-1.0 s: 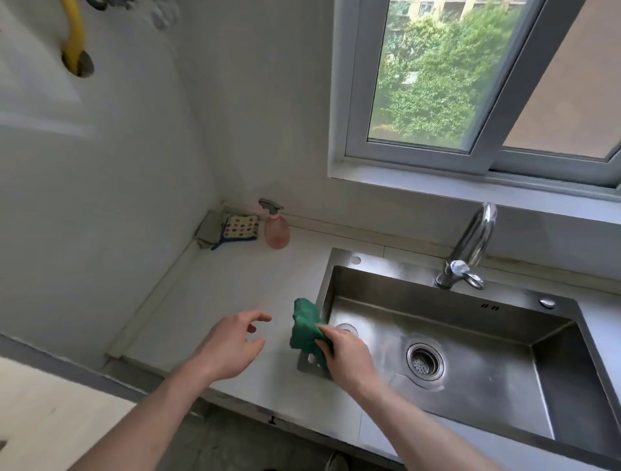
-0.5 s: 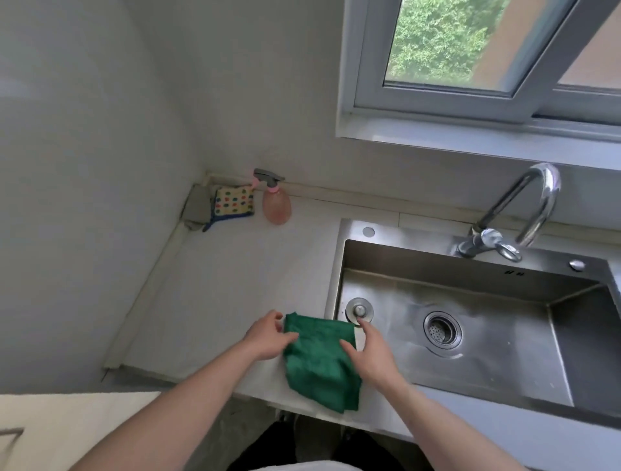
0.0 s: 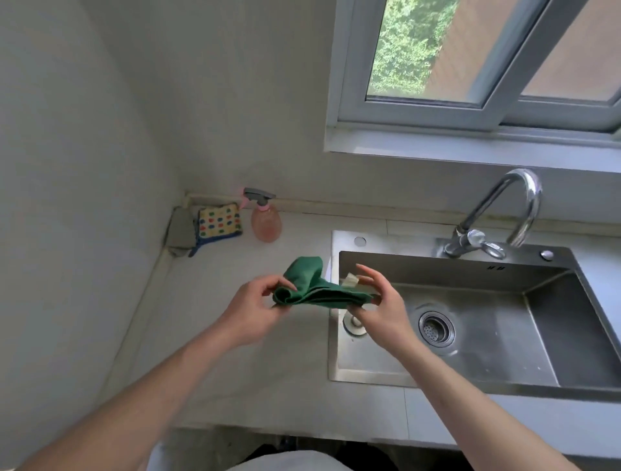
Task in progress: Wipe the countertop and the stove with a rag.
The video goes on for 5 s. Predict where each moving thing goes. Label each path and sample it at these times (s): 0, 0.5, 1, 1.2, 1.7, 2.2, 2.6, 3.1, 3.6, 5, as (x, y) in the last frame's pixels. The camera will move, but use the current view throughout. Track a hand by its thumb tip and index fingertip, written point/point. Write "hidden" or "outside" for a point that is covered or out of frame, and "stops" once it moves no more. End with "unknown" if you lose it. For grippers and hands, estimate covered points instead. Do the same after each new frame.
green rag: (318, 288) (305, 341) (293, 348) (293, 353) (293, 355) (292, 354) (299, 368) (288, 380) (337, 268) (393, 136)
left hand: (290, 305)/(295, 293) (259, 378)/(298, 354) (231, 386)/(245, 363) (248, 376)/(267, 349) (278, 319)/(278, 301) (271, 324)/(283, 311) (260, 381)/(271, 369) (259, 366)/(256, 352) (306, 264)/(292, 242) (355, 144)/(357, 119)
right hand: (347, 304)/(354, 270) (328, 374)/(322, 371) (327, 389)/(319, 381) (314, 401)/(307, 377) (316, 320)/(323, 298) (334, 325)/(320, 315) (326, 374)/(317, 368) (319, 370)/(321, 354) (375, 257)/(376, 255) (416, 140)/(429, 123)

